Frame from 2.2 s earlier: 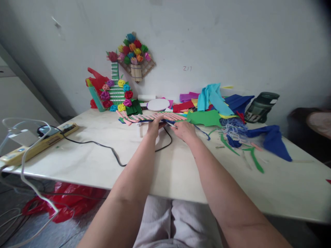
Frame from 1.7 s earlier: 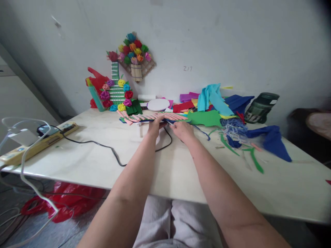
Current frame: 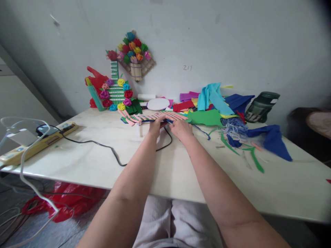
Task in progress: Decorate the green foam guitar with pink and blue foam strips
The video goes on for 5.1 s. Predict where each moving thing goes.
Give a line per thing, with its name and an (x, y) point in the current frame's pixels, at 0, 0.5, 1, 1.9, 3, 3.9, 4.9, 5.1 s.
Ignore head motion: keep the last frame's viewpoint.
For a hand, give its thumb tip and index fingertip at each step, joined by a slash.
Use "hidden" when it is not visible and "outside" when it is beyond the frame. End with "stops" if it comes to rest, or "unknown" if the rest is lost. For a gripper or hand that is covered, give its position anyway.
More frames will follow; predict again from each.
black-handled scissors: hidden hidden hidden hidden hidden (171, 125) (169, 137) (166, 138)
right hand: (170, 124)/(173, 126) (171, 126)/(174, 129) (172, 126)/(175, 128) (172, 126)/(175, 128) (172, 125)/(175, 126) (171, 126)/(174, 127) (165, 126)/(165, 128) (163, 126)/(163, 128)

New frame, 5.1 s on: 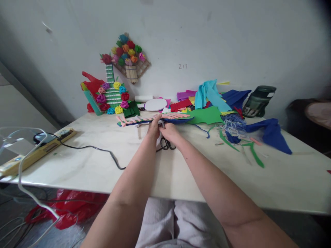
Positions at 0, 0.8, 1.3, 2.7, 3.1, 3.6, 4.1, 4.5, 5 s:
right hand: (160, 126)/(161, 129) (162, 130)/(162, 132) (168, 126)/(172, 128) (173, 125)/(176, 123) (174, 125)/(177, 125) (176, 126)/(180, 127) (179, 127)/(183, 128) (180, 127)/(185, 128) (183, 127)/(188, 128)

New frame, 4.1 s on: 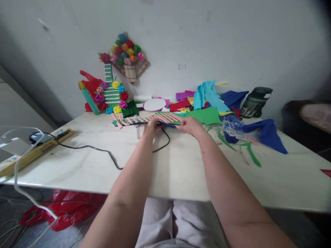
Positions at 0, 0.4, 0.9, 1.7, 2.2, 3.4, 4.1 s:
right hand: (178, 127)/(182, 128) (179, 127)/(183, 128) (182, 127)/(187, 128) (171, 126)/(176, 127) (171, 125)/(175, 126) (176, 127)/(179, 129) (170, 125)/(174, 127)

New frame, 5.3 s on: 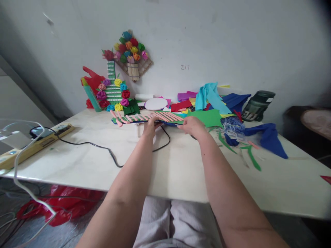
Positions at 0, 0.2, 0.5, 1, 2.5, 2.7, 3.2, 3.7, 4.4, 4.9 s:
green foam guitar with pink strips: (154, 117) (153, 117) (153, 117) (153, 117) (160, 115) (161, 114) (157, 113) (160, 112) stops
left hand: (158, 117)/(156, 115) (157, 117)/(155, 115) (155, 117)/(154, 115) (156, 118)/(155, 114) (154, 115)/(153, 115) (156, 116)/(156, 114) (151, 115)/(150, 114) (156, 115)/(154, 108) (165, 116)/(164, 122) (164, 117)/(164, 121)
right hand: (179, 127)/(183, 128) (184, 127)/(188, 129) (181, 127)/(186, 130) (180, 127)/(184, 130) (167, 121)/(167, 123) (166, 122)/(166, 122) (186, 114)/(183, 116) (174, 113)/(170, 121) (172, 116)/(170, 121) (170, 117)/(169, 122)

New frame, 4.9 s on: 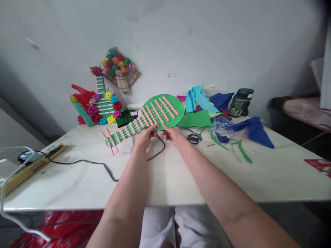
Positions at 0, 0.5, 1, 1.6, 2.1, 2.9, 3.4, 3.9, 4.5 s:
green foam guitar with pink strips: (150, 118) (150, 119) (152, 118) (153, 117) (152, 116) (165, 111) (156, 115) (153, 115) (150, 115)
left hand: (156, 125)/(156, 128) (150, 120)/(154, 128) (155, 123)/(157, 130) (157, 123)/(159, 134) (157, 121)/(159, 133) (162, 121)/(162, 130) (165, 125)/(163, 132) (164, 125)/(160, 132) (160, 125)/(160, 129)
right hand: (162, 124)/(161, 128) (163, 125)/(162, 128) (164, 124)/(165, 128) (166, 123)/(167, 128) (166, 124)/(167, 127) (176, 118)/(179, 127) (167, 123)/(172, 133) (165, 123)/(167, 132) (185, 115)/(180, 122)

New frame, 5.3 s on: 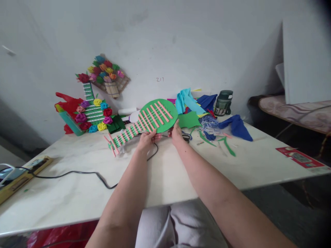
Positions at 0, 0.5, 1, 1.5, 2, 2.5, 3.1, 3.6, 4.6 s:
green foam guitar with pink strips: (146, 121) (143, 122) (141, 122) (140, 121) (142, 121) (139, 123) (143, 123) stops
left hand: (157, 130)/(158, 134) (155, 129)/(157, 133) (154, 129)/(156, 131) (154, 129)/(155, 131) (155, 128)/(156, 132) (153, 130)/(155, 133) (155, 133)/(154, 137) stops
right hand: (177, 118)/(171, 125) (172, 121)/(170, 126) (167, 126)/(166, 129) (168, 122)/(165, 129) (163, 123)/(166, 129) (164, 123)/(165, 130) (174, 120)/(174, 119) (175, 120)/(175, 116) (178, 121)/(177, 118)

